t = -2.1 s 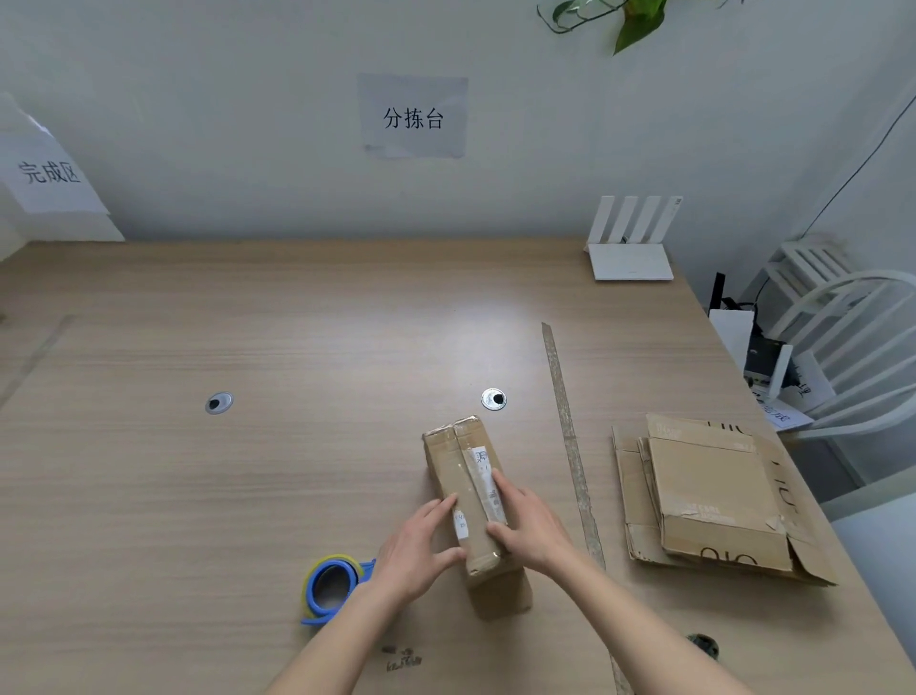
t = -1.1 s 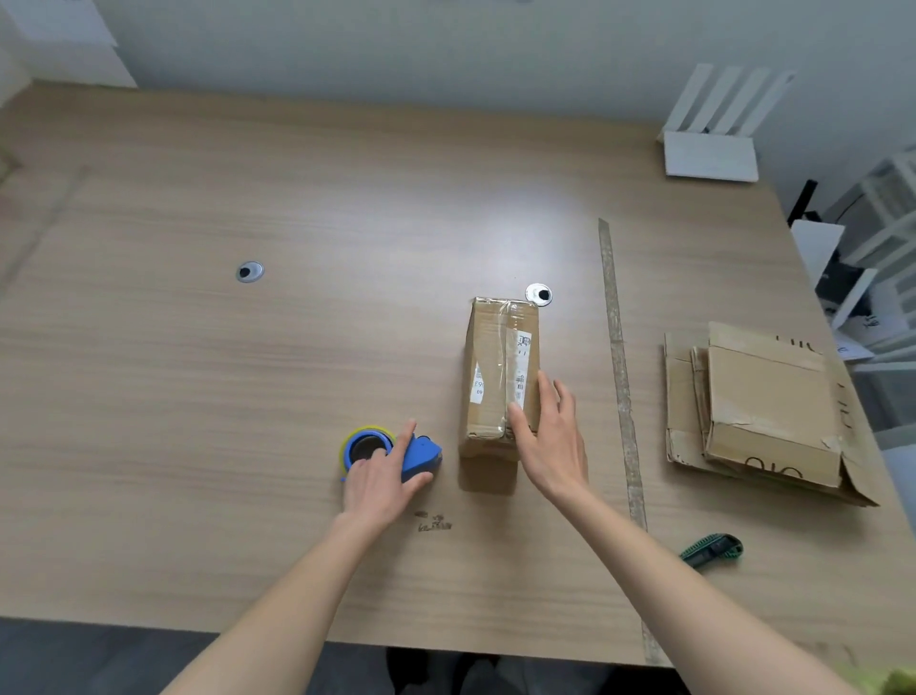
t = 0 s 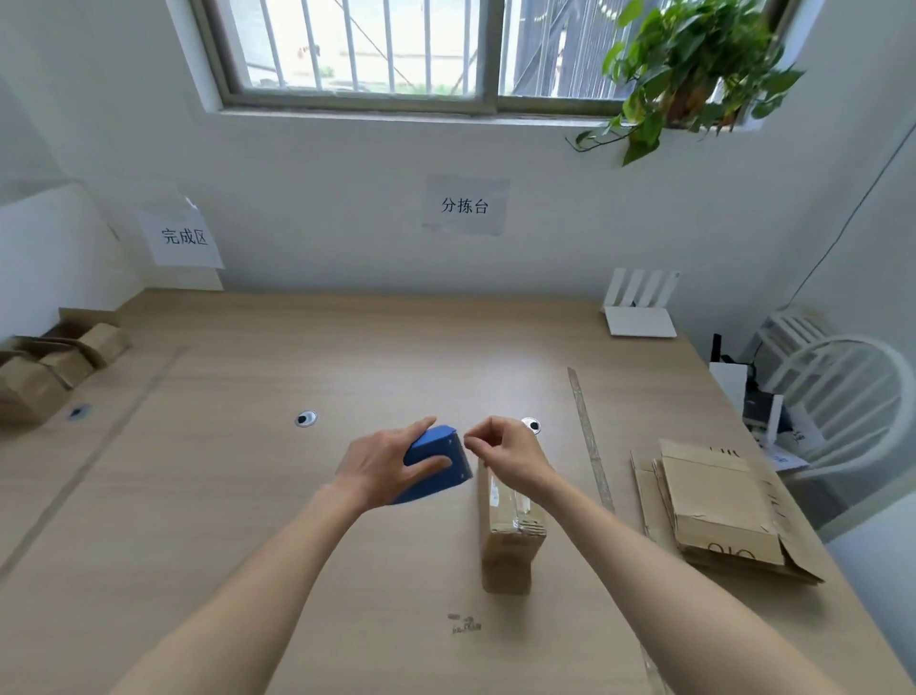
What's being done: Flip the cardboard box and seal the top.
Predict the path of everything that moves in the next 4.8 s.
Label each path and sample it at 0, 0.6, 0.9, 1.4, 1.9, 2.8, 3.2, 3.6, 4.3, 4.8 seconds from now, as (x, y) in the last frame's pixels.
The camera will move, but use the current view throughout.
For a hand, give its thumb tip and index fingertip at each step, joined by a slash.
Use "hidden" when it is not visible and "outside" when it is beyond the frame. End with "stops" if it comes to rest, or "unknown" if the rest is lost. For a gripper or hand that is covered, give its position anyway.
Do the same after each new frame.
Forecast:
narrow cardboard box with white labels: (510, 523) (510, 523) (510, 523) (510, 523) (510, 523) (506, 502) stops
blue tape dispenser: (429, 464) (445, 524) (441, 528) (444, 527) (451, 525) (443, 512) (419, 531) (406, 545) (432, 528) (432, 528)
left hand: (448, 455)/(434, 413) (465, 512)/(454, 496) (458, 515)/(447, 500) (458, 515)/(449, 503) (463, 516)/(455, 503) (472, 519)/(447, 512) (439, 567)/(425, 538) (430, 571)/(417, 539) (499, 544)/(494, 507) (515, 554)/(507, 518)
right hand: (465, 444)/(466, 444) (573, 519)/(579, 528) (561, 529)/(565, 537) (551, 535)/(555, 543) (566, 525)/(573, 511) (480, 520)/(497, 479) (482, 539)/(495, 492) (480, 533)/(497, 490) (499, 551)/(510, 483) (537, 547)/(528, 502)

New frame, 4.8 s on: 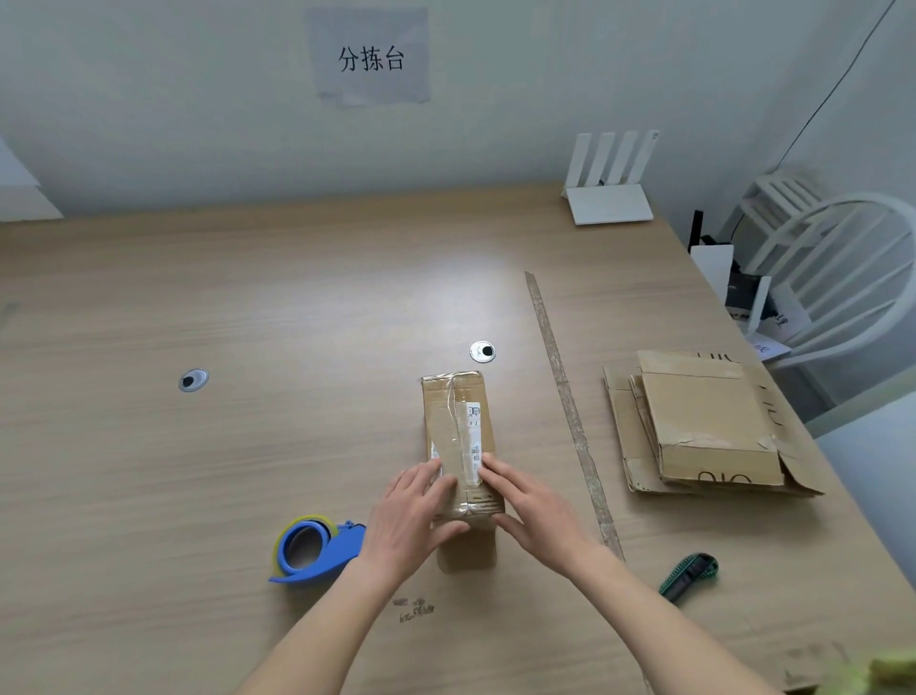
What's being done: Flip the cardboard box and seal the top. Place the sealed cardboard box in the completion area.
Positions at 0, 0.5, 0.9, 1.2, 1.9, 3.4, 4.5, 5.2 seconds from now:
narrow cardboard box with white labels: (459, 459) (464, 455) (462, 449) (450, 311) (291, 77) outside outside outside
left hand: (464, 532)/(450, 488) (476, 516)/(462, 473) (467, 465)/(442, 419) (443, 310)/(426, 298) (238, 116)/(194, 143) outside outside outside
right hand: (492, 518)/(477, 464) (492, 527)/(483, 464) (480, 452)/(484, 419) (491, 255)/(479, 283) (424, 58)/(410, 44) outside outside outside

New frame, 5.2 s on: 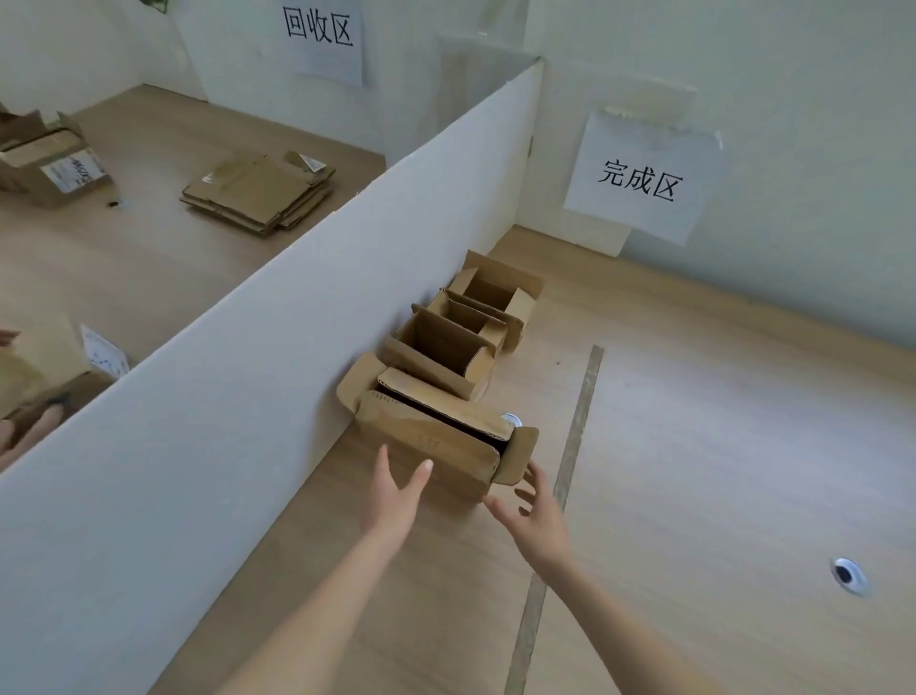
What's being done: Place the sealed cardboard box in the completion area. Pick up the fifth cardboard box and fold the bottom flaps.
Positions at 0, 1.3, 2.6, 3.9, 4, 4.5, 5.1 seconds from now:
left hand: (427, 460)/(381, 442) (513, 443)/(483, 384) unknown
right hand: (483, 497)/(519, 457) (552, 465)/(585, 393) unknown

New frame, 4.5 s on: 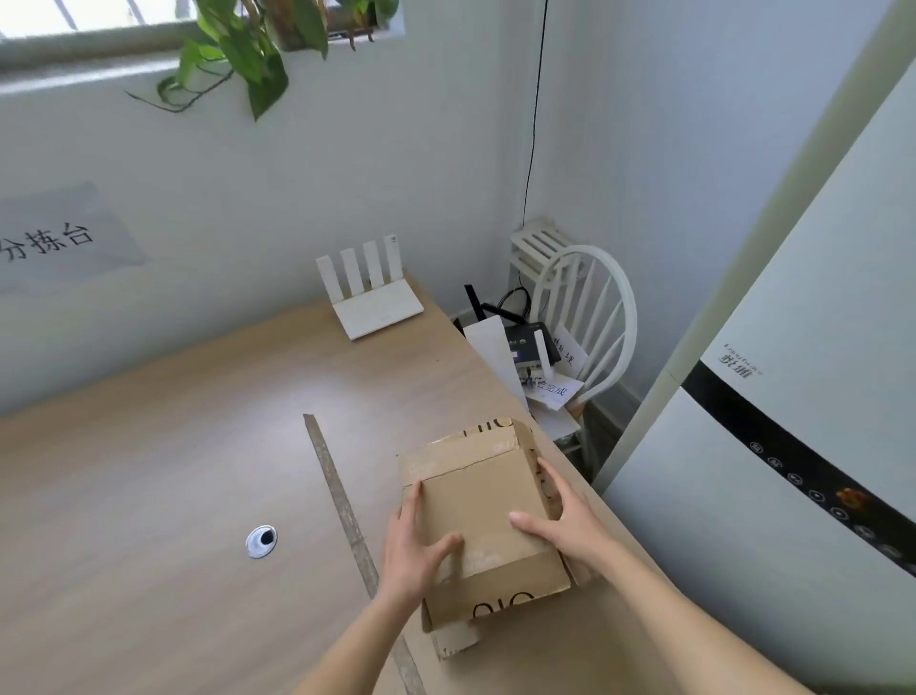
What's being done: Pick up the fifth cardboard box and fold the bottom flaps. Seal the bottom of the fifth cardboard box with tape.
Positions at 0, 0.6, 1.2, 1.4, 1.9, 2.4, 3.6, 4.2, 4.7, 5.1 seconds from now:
cardboard box with black lettering: (484, 519) outside outside outside outside outside outside outside outside outside
left hand: (461, 534)/(416, 480) outside outside outside outside outside outside outside outside outside
right hand: (506, 515)/(536, 457) outside/(101, 485) outside outside outside outside outside outside outside outside

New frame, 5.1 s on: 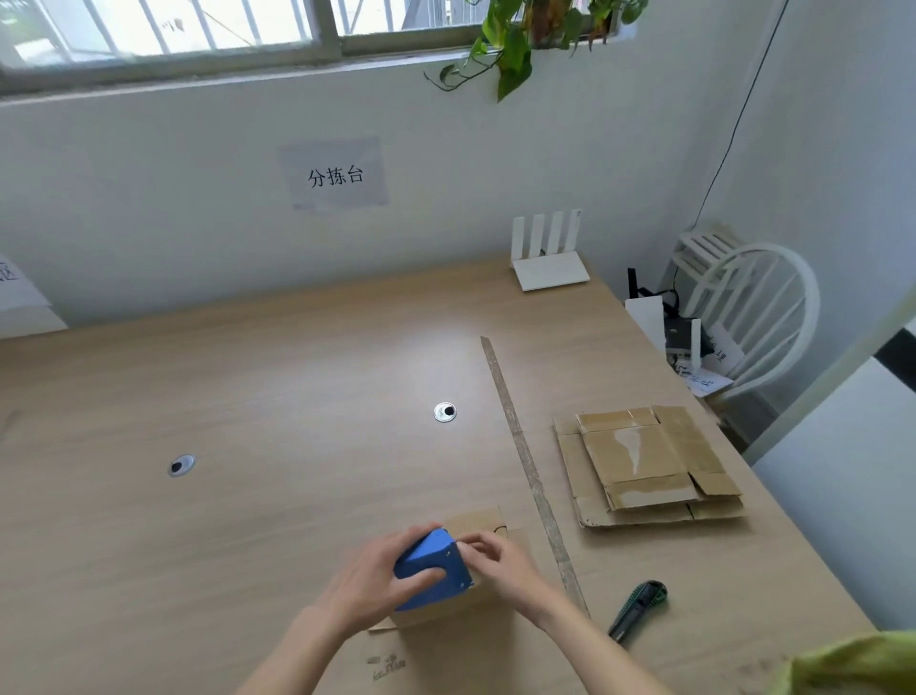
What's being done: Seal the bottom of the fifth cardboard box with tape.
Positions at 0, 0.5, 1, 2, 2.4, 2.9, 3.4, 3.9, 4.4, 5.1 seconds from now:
blue tape dispenser: (428, 569) (425, 568) (447, 566) (449, 557) (443, 557) (321, 600) (303, 583) (308, 588) (273, 598) (312, 602)
cardboard box with black lettering: (465, 569) (465, 569) (465, 569) (465, 569) (460, 576) (433, 568) stops
left hand: (439, 568)/(445, 523) (439, 553)/(433, 508) (472, 546)/(458, 502) (475, 541)/(463, 513) (469, 542)/(457, 517) (363, 574)/(358, 563) (346, 555)/(343, 555) (348, 564)/(349, 557) (312, 573)/(315, 569) (361, 580)/(331, 586)
right hand: (457, 544)/(450, 548) (488, 537)/(481, 549) (516, 540)/(510, 553) (523, 543)/(519, 496) (474, 581)/(472, 500) (473, 585)/(472, 500) stops

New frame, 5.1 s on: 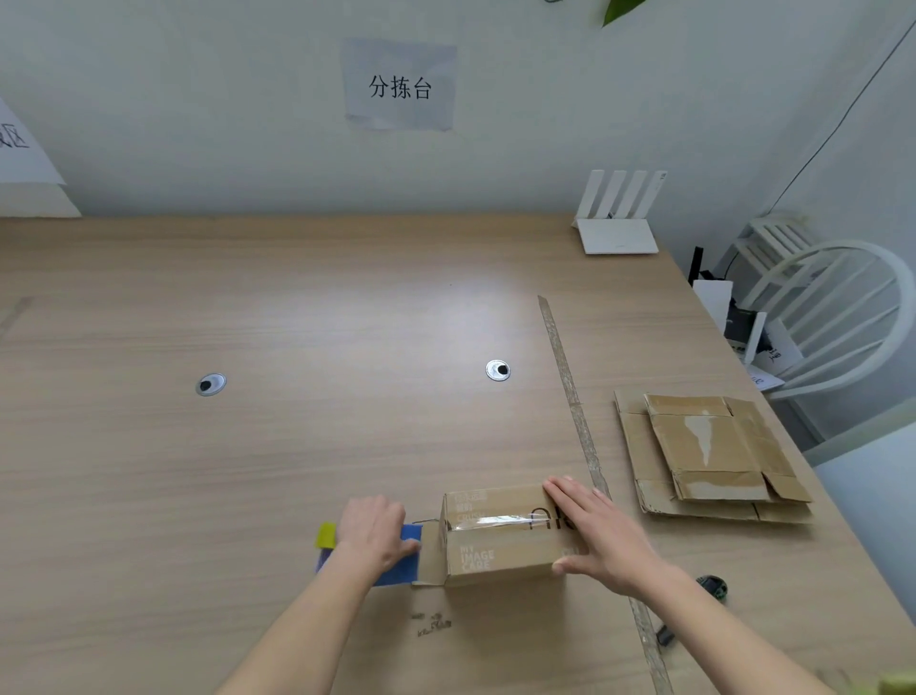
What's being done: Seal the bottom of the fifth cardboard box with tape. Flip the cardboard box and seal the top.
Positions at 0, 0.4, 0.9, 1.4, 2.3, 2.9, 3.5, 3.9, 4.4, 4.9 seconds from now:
blue tape dispenser: (372, 553) (339, 538) (335, 549) (335, 549) (333, 549) (338, 540) (336, 429) (326, 375) (334, 367) (367, 385)
cardboard box with black lettering: (508, 533) (506, 533) (504, 532) (515, 528) (473, 503) (457, 521) (435, 604) stops
left hand: (421, 536)/(388, 538) (370, 543)/(358, 496) (485, 513)/(438, 479) (482, 511)/(439, 473) (402, 522)/(378, 484) (345, 544)/(333, 506) (338, 426)/(333, 367) (336, 369)/(337, 297) (341, 364)/(348, 284) (378, 370)/(383, 309)
right hand: (547, 564)/(547, 474) (546, 563)/(546, 473) (537, 560)/(548, 478) (543, 522)/(571, 476) (466, 544)/(499, 490) (459, 553)/(489, 516) (406, 421)/(369, 409) (405, 349)/(370, 346) (398, 325)/(366, 323) (444, 350)/(435, 361)

